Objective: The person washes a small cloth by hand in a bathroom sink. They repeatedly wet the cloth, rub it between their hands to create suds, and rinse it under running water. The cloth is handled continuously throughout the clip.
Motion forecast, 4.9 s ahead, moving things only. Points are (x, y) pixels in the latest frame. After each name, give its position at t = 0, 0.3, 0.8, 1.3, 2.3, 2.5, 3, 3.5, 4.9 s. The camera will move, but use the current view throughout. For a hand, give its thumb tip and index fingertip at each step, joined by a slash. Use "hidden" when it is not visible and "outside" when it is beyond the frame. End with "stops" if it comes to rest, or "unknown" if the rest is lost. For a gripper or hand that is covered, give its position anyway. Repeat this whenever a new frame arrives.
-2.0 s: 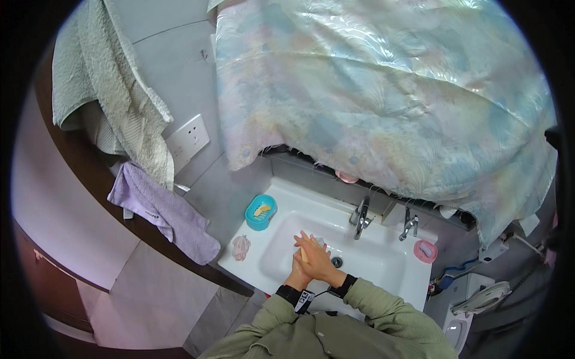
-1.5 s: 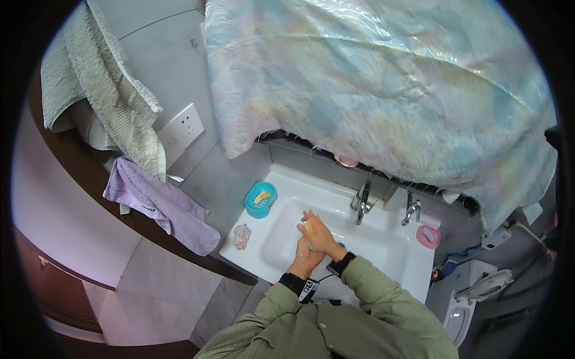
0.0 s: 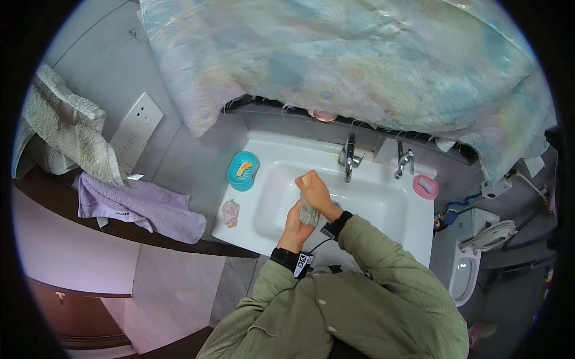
small grey cloth: (308, 214) (307, 216) (305, 220) (300, 201) (300, 201) (300, 201) hidden hidden (275, 221)
yellow soap bar: (301, 182) (297, 191) (299, 207) (330, 180) (313, 207) (310, 206) (301, 203) (293, 199) (265, 178)
left hand: (302, 196)/(311, 189) (300, 196)/(310, 190) (298, 198)/(309, 194) (294, 193)/(300, 186) (287, 200)/(295, 194) (288, 194)/(302, 189) (300, 197)/(309, 191) (300, 197)/(309, 192) (269, 215)/(274, 211)
right hand: (291, 190)/(298, 184) (290, 192)/(297, 179) (290, 194)/(298, 185) (318, 176)/(320, 181) (308, 190)/(303, 193) (304, 186)/(309, 183) (290, 195)/(292, 185) (288, 202)/(290, 193) (256, 175)/(262, 180)

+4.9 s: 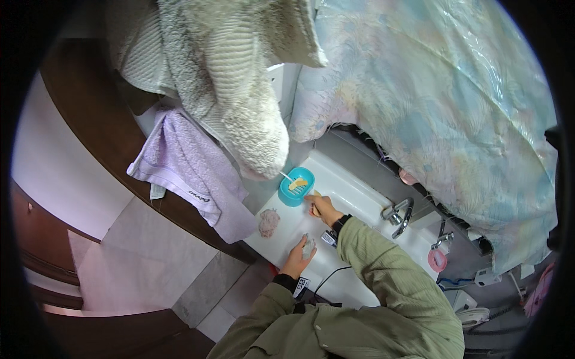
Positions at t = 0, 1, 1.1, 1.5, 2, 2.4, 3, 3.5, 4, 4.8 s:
small grey cloth: (307, 246) hidden hidden hidden hidden hidden (384, 252) (391, 254) (388, 249) hidden
yellow soap bar: (316, 203) (297, 185) stops
left hand: (304, 237)/(310, 236) (367, 240)/(370, 243) (372, 243)/(374, 243) (385, 242)/(386, 246) (402, 245)/(400, 244) (399, 243)/(397, 242) (397, 246)/(396, 243) (395, 251)/(398, 247) (384, 239)/(382, 235) (386, 243)/(388, 250)
right hand: (308, 196)/(310, 202) (367, 245)/(366, 241) (369, 245)/(367, 242) (388, 240)/(383, 236) (399, 239)/(389, 234) (401, 242)/(392, 236) (401, 242)/(393, 236) (406, 242)/(399, 238) (408, 247)/(404, 252) (387, 241)/(384, 251)

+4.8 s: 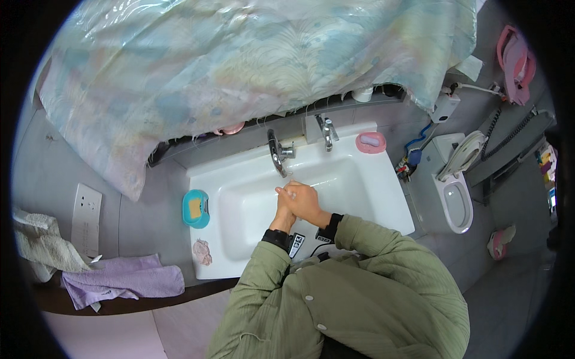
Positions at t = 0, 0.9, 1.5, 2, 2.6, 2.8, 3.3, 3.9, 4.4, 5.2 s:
small grey cloth: hidden (295, 182) (301, 192) (303, 201) (304, 211) (302, 204) (304, 204) (305, 203) (330, 194) (307, 201)
left hand: (291, 183)/(301, 186) (289, 183)/(290, 179) (288, 181)/(297, 182) (294, 177)/(303, 181) (291, 178)/(302, 184) (289, 177)/(300, 183) (287, 178)/(300, 178) (292, 176)/(303, 180) (287, 176)/(301, 176) (292, 178)/(304, 183)
right hand: (280, 186)/(292, 192) (305, 170)/(301, 171) (311, 164)/(304, 170) (289, 182)/(293, 181) (288, 182)/(288, 182) (289, 176)/(293, 183) (287, 183)/(290, 185) (293, 176)/(298, 184) (283, 184)/(291, 189) (291, 175)/(295, 183)

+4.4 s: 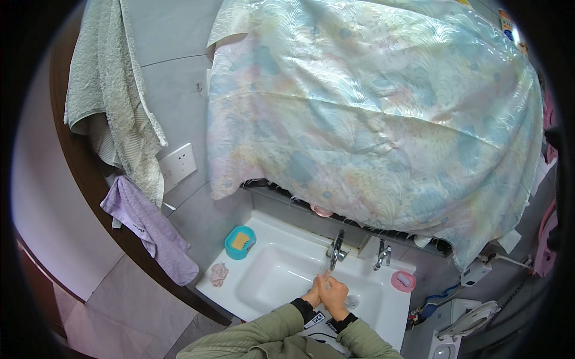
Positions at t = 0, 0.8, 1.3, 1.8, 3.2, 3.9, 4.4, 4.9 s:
small grey cloth: (352, 302) (331, 297) (326, 305) hidden (327, 281) (320, 290) (323, 294) (346, 310)
right hand: (327, 273)/(328, 280) (335, 271)/(332, 279) (331, 272)/(329, 281) (321, 268)/(319, 278) (344, 266)/(334, 279) (325, 271)/(327, 282) (326, 273)/(326, 279) (316, 275)/(321, 285)

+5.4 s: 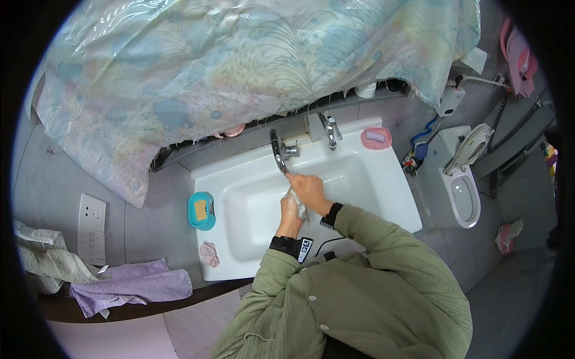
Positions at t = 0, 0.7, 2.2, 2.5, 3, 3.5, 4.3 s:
small grey cloth: (300, 206) (306, 195) (300, 204) (303, 206) (308, 208) (318, 187) (307, 201)
right hand: (286, 181)/(294, 190) (305, 176)/(305, 189) (291, 186)/(298, 192) (286, 189)/(293, 188) (292, 181)/(293, 180) (283, 190)/(291, 192) (298, 175)/(302, 181)

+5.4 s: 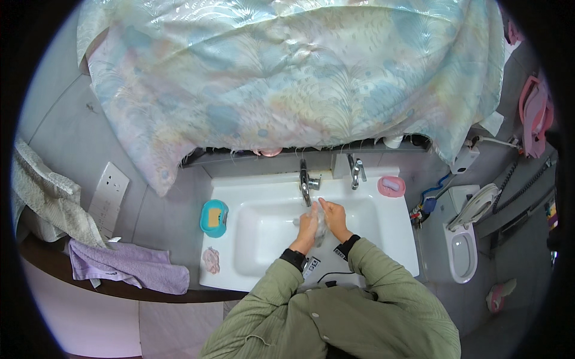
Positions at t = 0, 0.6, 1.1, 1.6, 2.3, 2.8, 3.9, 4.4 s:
small grey cloth: (320, 228) (329, 220) (319, 225) (321, 232) (321, 233) (323, 218) (310, 220) (313, 223)
left hand: (315, 203)/(320, 215) (323, 223)/(323, 224) (314, 212)/(320, 214) (319, 213)/(325, 220) (319, 222)/(323, 225) (313, 215)/(319, 218) (297, 211)/(304, 215) (299, 216)/(302, 218)
right hand: (319, 201)/(323, 214) (332, 194)/(331, 204) (320, 211)/(323, 217) (320, 210)/(322, 213) (316, 205)/(320, 213) (304, 216)/(311, 223) (314, 219)/(313, 218) (323, 209)/(321, 212)

